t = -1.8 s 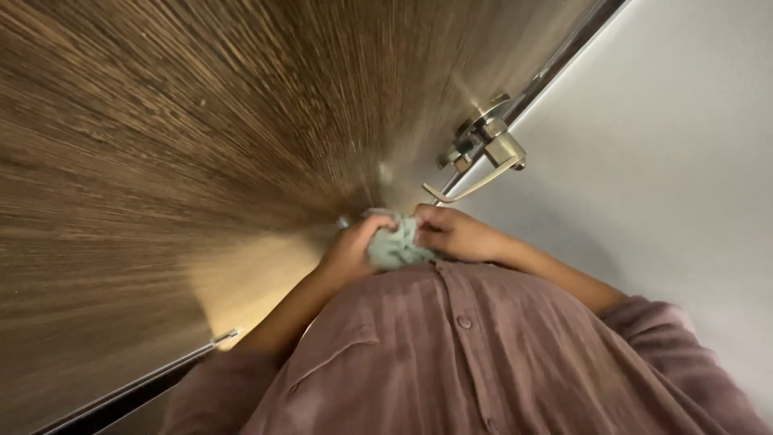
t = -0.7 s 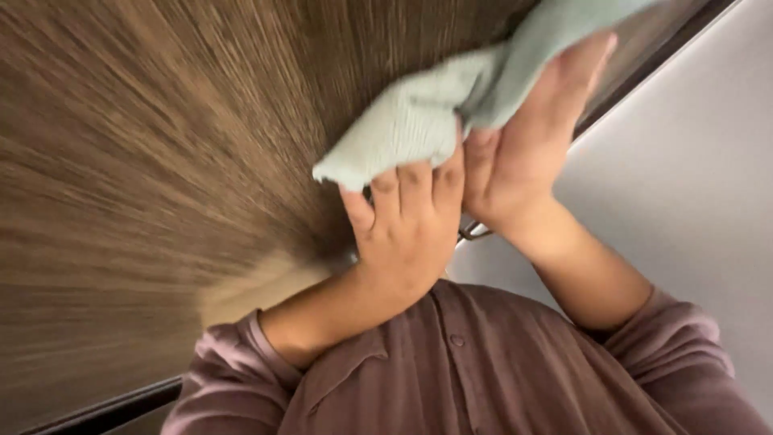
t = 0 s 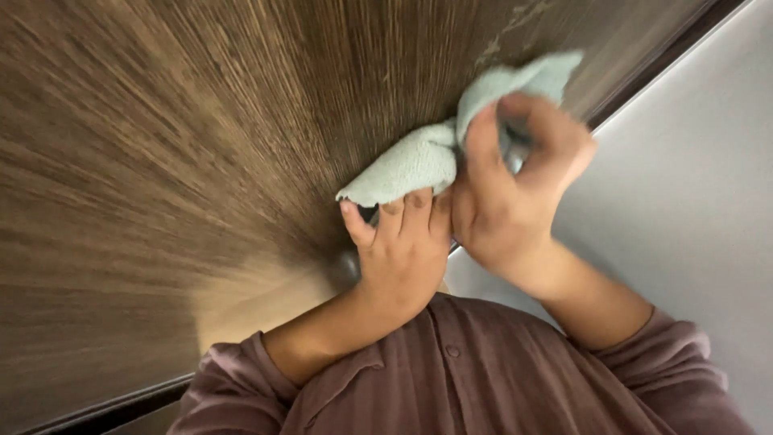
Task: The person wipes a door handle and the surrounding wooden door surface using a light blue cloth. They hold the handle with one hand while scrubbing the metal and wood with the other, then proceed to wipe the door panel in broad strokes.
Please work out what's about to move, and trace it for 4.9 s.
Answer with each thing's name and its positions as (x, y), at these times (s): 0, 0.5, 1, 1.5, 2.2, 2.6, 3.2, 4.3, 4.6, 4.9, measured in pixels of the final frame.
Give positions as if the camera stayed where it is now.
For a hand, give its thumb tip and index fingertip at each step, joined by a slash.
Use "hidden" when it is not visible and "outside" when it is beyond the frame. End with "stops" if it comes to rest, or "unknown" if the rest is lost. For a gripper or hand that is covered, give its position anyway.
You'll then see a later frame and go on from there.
light blue cloth: (457, 133) (466, 134) (461, 140) (464, 135) (462, 132) (455, 144) (479, 125) (453, 95) (508, 133) (468, 93)
left hand: (435, 199)/(444, 191) (442, 193)/(456, 184) (446, 198)/(456, 196) (439, 202)/(451, 203) (460, 212)/(454, 197) (474, 212)/(453, 207) (455, 201)/(460, 202) (466, 205)/(463, 189) (468, 209)/(473, 195) (461, 208)/(457, 203)
right hand: (481, 140)/(478, 111) (497, 144)/(474, 106) (501, 142)/(474, 112) (526, 123)/(491, 83) (534, 108)/(484, 79) (517, 106)/(476, 69) (526, 89)/(485, 85) (464, 117)/(435, 103) (588, 86)/(589, 15) (505, 106)/(461, 79)

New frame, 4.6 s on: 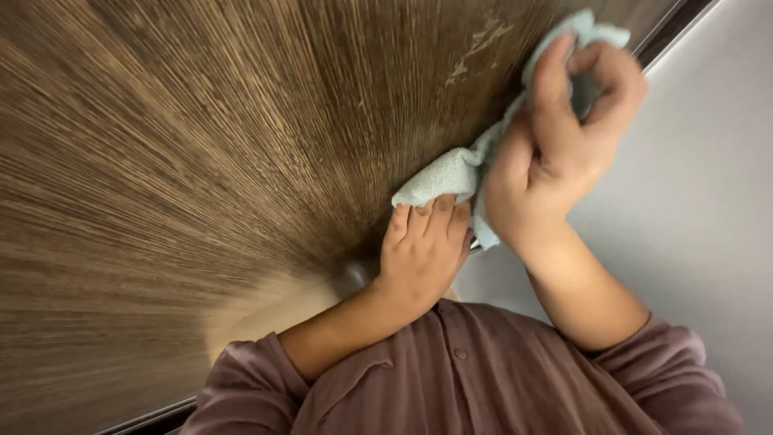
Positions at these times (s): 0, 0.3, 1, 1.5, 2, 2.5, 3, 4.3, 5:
light blue cloth: (489, 145) (448, 110) (498, 179) (497, 284) (632, 220) (528, 149) (482, 144) (563, 63) (446, 144)
left hand: (460, 218)/(464, 205) (454, 218)/(450, 214) (444, 275)/(386, 241) (323, 350)/(294, 316) (447, 301)/(465, 267) (476, 265)/(492, 248) (434, 196)/(409, 163) (485, 125)/(474, 91) (397, 200)/(299, 173)
right hand: (554, 100)/(546, 37) (476, 124)/(436, 101) (568, 154)/(637, 81) (662, 198)/(647, 196) (598, 232)/(610, 212) (524, 230)/(553, 198) (455, 166)/(503, 108) (556, 91)/(618, 41) (420, 221)/(428, 149)

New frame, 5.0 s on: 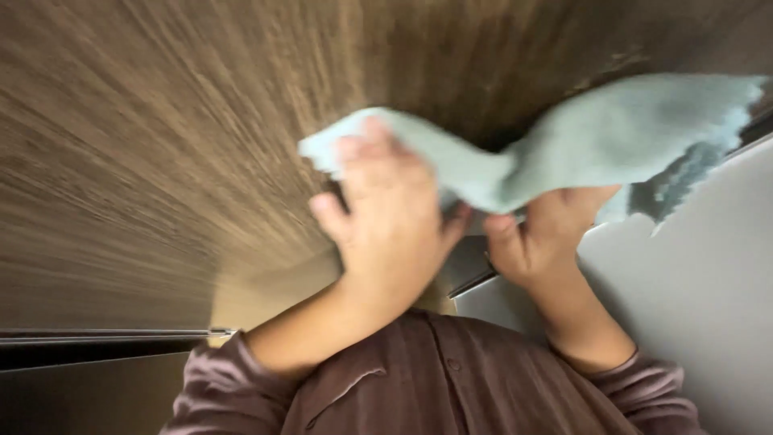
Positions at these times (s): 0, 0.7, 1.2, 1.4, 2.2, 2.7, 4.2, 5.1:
light blue cloth: (543, 155) (427, 195) (407, 220) (412, 204) (544, 178) (539, 136) (498, 155) (535, 148)
left hand: (470, 197)/(394, 143) (361, 240)/(268, 214) (311, 238)/(273, 218) (344, 233)/(275, 212) (505, 181)/(538, 139) (496, 121)/(524, 80) (474, 196)/(426, 131) (468, 211)/(421, 170)
right hand: (497, 219)/(521, 155) (363, 257)/(421, 198) (366, 276)/(419, 206) (369, 261)/(430, 231) (473, 221)/(509, 168) (481, 232)/(582, 169) (483, 200)/(586, 128) (461, 194)/(531, 147)

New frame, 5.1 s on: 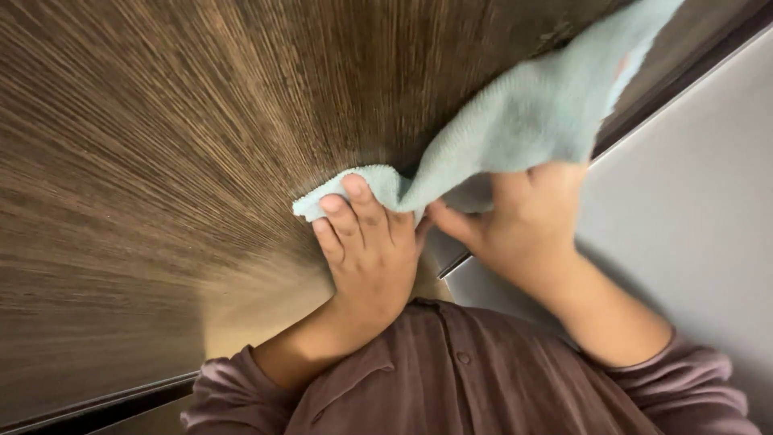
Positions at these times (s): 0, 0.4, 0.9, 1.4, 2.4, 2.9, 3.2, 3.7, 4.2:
light blue cloth: (489, 133) (496, 122) (489, 131) (485, 146) (568, 60) (620, 77) (642, 70) (644, 77) (660, 85)
left hand: (438, 205)/(382, 175) (434, 201)/(380, 188) (442, 210)/(390, 168) (449, 217)/(411, 173) (500, 82)/(522, 24) (567, 82)/(588, 36) (563, 96)/(573, 57) (565, 106)/(575, 66) (587, 95)/(604, 55)
right hand: (426, 194)/(485, 134) (434, 184)/(483, 133) (432, 219)/(454, 111) (456, 239)/(459, 141) (578, 103)/(683, 34) (596, 106)/(632, 44) (592, 101)/(618, 53) (604, 78)/(598, 49) (600, 106)/(625, 65)

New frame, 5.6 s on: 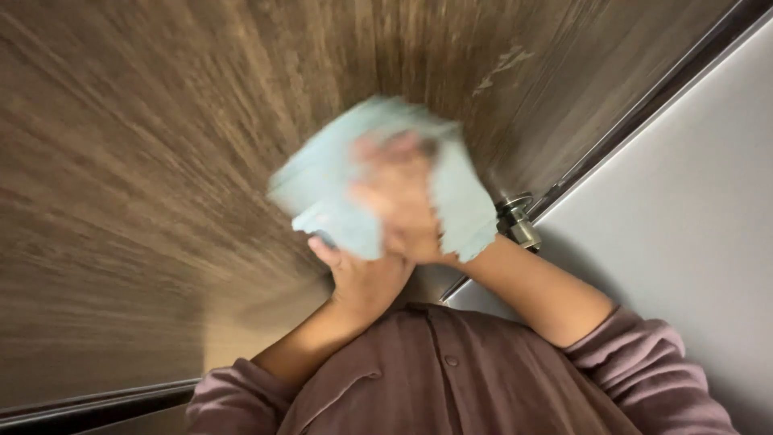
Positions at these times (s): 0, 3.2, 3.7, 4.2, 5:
light blue cloth: (368, 169) outside (343, 6) (362, 54) (400, 127)
left hand: (405, 228)/(372, 215) (454, 94)/outside (452, 103)/(200, 47) (444, 135)/(265, 128) (407, 200)/(259, 166)

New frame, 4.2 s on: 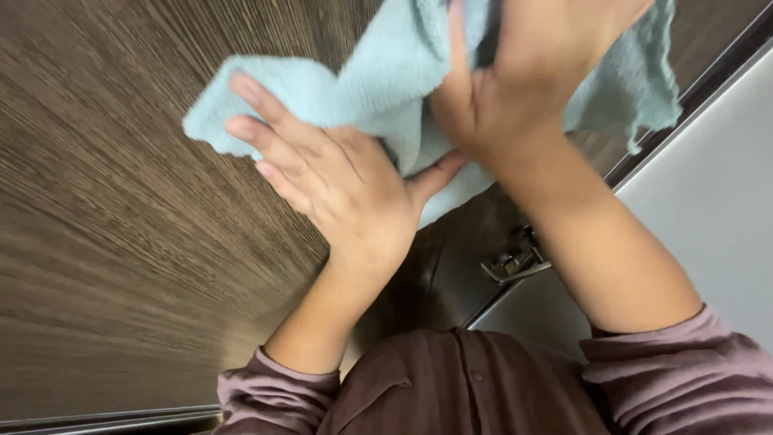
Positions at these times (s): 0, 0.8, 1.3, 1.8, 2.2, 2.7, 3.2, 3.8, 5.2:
light blue cloth: (411, 91) (438, 151) (504, 192) (485, 190) (495, 205) (448, 219) (357, 231) (296, 250) (344, 289)
left hand: (478, 157)/(326, 151) (442, 216)/(317, 183) (476, 233)/(439, 197) (455, 213)/(457, 187) (460, 234)/(462, 203) (413, 259)/(399, 221) (323, 281)/(282, 247) (314, 299)/(203, 267) (328, 322)/(260, 300)

